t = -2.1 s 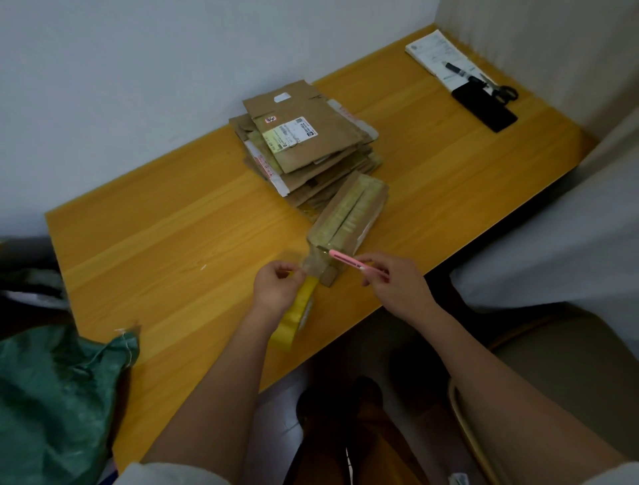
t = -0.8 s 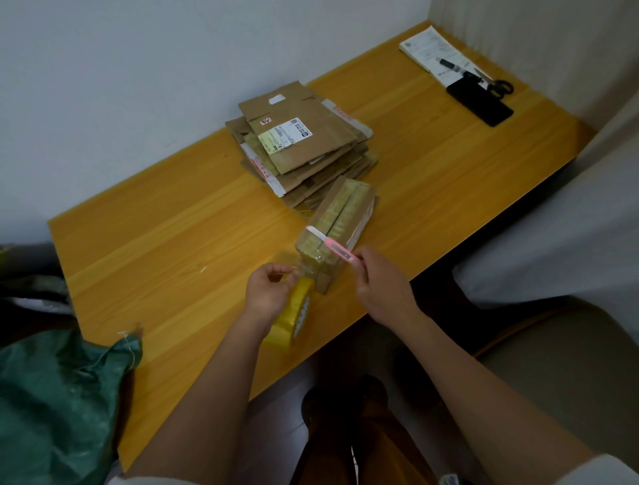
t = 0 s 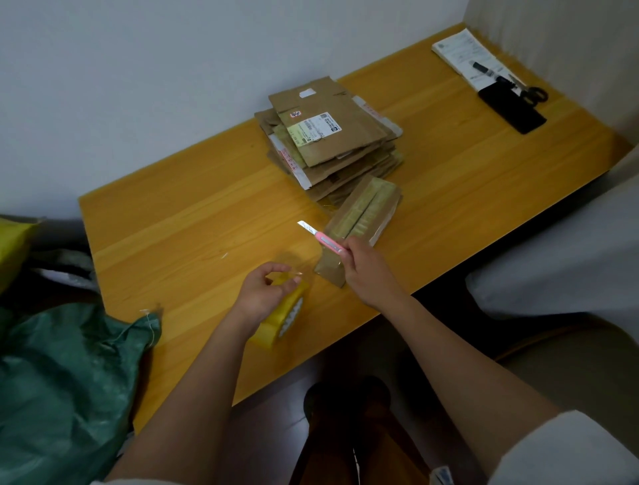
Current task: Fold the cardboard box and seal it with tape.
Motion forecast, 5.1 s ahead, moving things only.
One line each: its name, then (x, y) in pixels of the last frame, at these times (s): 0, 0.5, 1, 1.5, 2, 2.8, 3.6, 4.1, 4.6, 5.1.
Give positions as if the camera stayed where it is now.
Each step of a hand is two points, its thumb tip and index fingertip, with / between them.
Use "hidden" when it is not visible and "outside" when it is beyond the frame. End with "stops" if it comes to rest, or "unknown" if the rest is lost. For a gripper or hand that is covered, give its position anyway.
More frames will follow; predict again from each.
small cardboard box: (361, 222) (361, 222) (361, 222) (361, 222) (361, 222) (361, 222) (361, 222) (361, 222) (361, 222) (405, 215)
yellow tape roll: (281, 314) (284, 305) (268, 305) (249, 288) (231, 255) (205, 268) (219, 273) stops
pink utility knife: (327, 241) (314, 240) (291, 248) (296, 246) (277, 225) (292, 256) (339, 241) (390, 254) (453, 237) (443, 213)
left hand: (300, 274)/(294, 266) (299, 276)/(294, 267) (286, 276)/(273, 257) (259, 309)/(240, 282) (230, 274)/(219, 245) (246, 288)/(248, 241) (294, 261)/(289, 239) (353, 262)/(368, 234) (362, 253)/(394, 228) (399, 240)/(400, 230)
right hand: (341, 250)/(338, 249) (308, 261)/(308, 256) (292, 263)/(302, 269) (292, 260)/(296, 262) (269, 239)/(267, 250) (275, 273)/(283, 280) (324, 245)/(327, 251) (376, 266)/(377, 275) (440, 261)/(449, 240) (410, 235)/(410, 221)

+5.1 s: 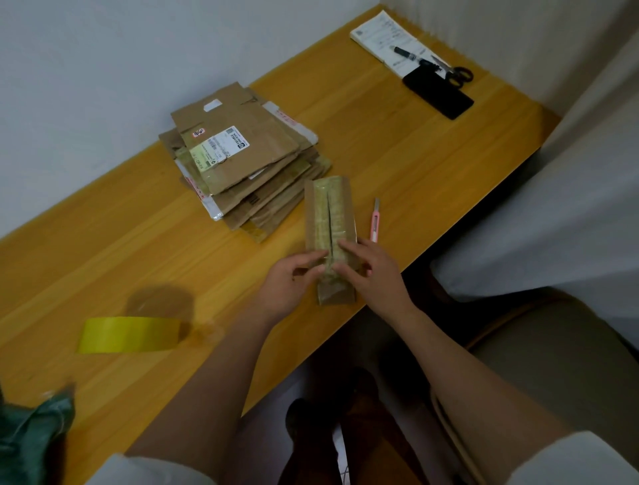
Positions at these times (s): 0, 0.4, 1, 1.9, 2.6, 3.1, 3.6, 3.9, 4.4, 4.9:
small cardboard box: (332, 234) (331, 234) (333, 236) (331, 235) (328, 239) (333, 243) (323, 234) (318, 236) (316, 232) (323, 238)
left hand: (324, 266)/(327, 252) (330, 280)/(328, 253) (322, 279)/(327, 253) (332, 278)/(328, 256) (328, 244)/(307, 218) (322, 244)/(315, 216) (299, 220)/(287, 194) (300, 226)/(278, 220) (291, 242)/(285, 239) (300, 257)/(301, 266)
right hand: (333, 262)/(336, 240) (332, 271)/(339, 241) (342, 283)/(341, 249) (343, 278)/(341, 246) (327, 250)/(352, 193) (324, 209)/(354, 171) (346, 177)/(352, 185) (334, 170)/(334, 187) (341, 168)/(344, 192) (331, 207)/(345, 197)

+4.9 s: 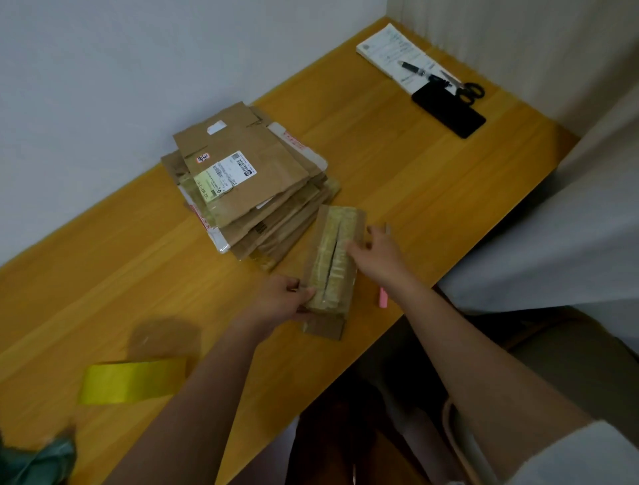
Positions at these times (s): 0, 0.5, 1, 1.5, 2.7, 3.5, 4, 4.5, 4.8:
yellow tape roll: (133, 381) (133, 381) (133, 381) (133, 381) (131, 391) (245, 337) (216, 338) (226, 337) (226, 333)
left hand: (311, 291)/(312, 299) (317, 308)/(317, 292) (314, 315)/(321, 296) (198, 339)/(205, 319) (122, 399)/(112, 396) (260, 337)/(234, 332) (279, 318)/(281, 315) (295, 307)/(288, 315) (296, 304)/(288, 312)
right hand: (344, 238)/(357, 225) (330, 299)/(341, 255) (341, 316)/(344, 272) (323, 329)/(309, 314) (188, 372)/(196, 371) (352, 329)/(347, 333) (354, 310)/(354, 313) (367, 305)/(364, 304) (366, 303)/(363, 301)

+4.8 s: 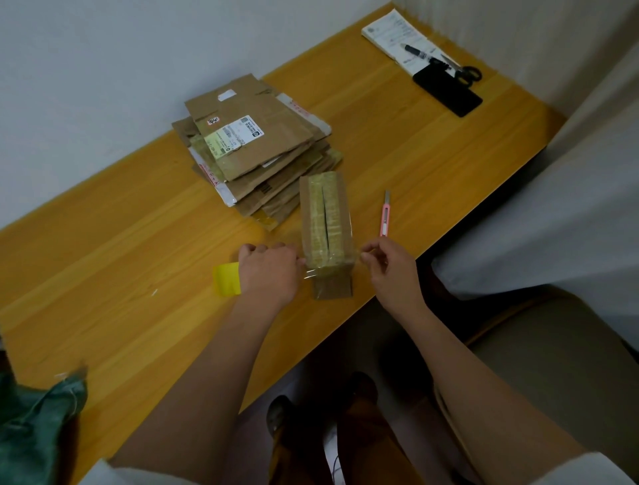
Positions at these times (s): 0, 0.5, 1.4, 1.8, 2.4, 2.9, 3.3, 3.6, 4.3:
small cardboard box: (327, 228) (327, 228) (327, 228) (327, 230) (332, 223) (325, 216) (326, 216) (321, 216) (319, 219)
yellow tape roll: (233, 279) (233, 274) (233, 275) (232, 275) (255, 269) (276, 264) (284, 276) (281, 272) (272, 282)
left hand: (299, 251)/(292, 262) (304, 253)/(296, 264) (304, 248)/(301, 246) (304, 248)/(300, 249) (305, 275)/(302, 238) (290, 270)/(295, 238) (298, 276)/(293, 247) (289, 278)/(289, 243) (282, 273)/(282, 248)
right hand: (364, 253)/(362, 251) (361, 256)/(360, 252) (352, 259)/(353, 248) (347, 265)/(349, 248) (352, 250)/(355, 241) (333, 271)/(327, 251) (323, 268)/(323, 247) (314, 260)/(318, 253) (334, 253)/(328, 243)

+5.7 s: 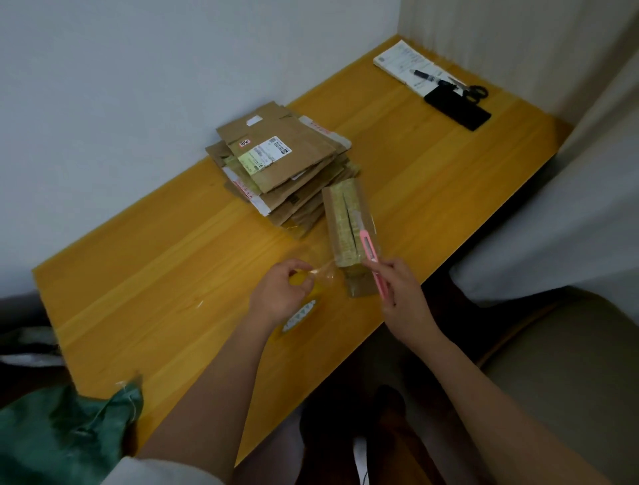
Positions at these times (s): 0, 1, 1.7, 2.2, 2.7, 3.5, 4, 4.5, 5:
yellow tape roll: (295, 310) (292, 311) (295, 307) (296, 309) (270, 298) (227, 311) (212, 298) (188, 294) (213, 293)
pink utility knife: (373, 262) (365, 304) (356, 298) (356, 305) (373, 315) (294, 330) (292, 300) (285, 275) (297, 281)
left hand: (313, 273)/(314, 266) (312, 266)/(312, 271) (314, 266)/(313, 270) (317, 268)/(316, 275) (289, 273)/(291, 278) (248, 275)/(250, 280) (233, 311)/(226, 275) (221, 303)/(222, 258) (245, 303)/(247, 272)
right hand: (383, 290)/(363, 259) (341, 287)/(346, 286) (336, 279)/(340, 281) (339, 289)/(342, 286) (350, 298)/(355, 304) (258, 280)/(262, 285) (273, 282)/(271, 289) (244, 283)/(256, 297) (272, 293)/(277, 299)

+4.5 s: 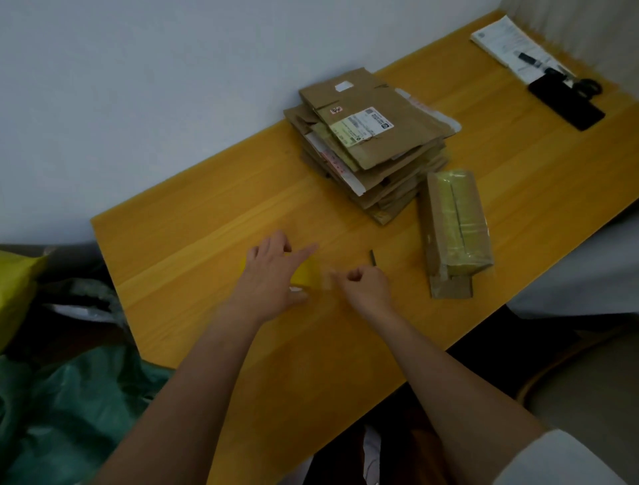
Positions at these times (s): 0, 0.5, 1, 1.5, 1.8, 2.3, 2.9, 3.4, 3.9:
yellow tape roll: (295, 274) (324, 277) (314, 264) (334, 258) (342, 277) stops
pink utility knife: (374, 264) (378, 271) (398, 290) stops
left hand: (312, 287)/(317, 237) (343, 290)/(343, 257) (375, 281)/(378, 248) (374, 248)/(379, 233) (476, 273)/(462, 243) (448, 270)/(457, 245) (448, 257)/(442, 248) (443, 252)/(440, 250) (442, 265)/(444, 266)
right hand: (330, 266)/(342, 284) (353, 281)/(355, 288) (424, 265)/(437, 284) (495, 260)/(479, 251) (489, 257)/(479, 246) (479, 267)/(478, 251) (482, 246)/(473, 243) (482, 241)/(477, 241) (480, 241)/(478, 239)

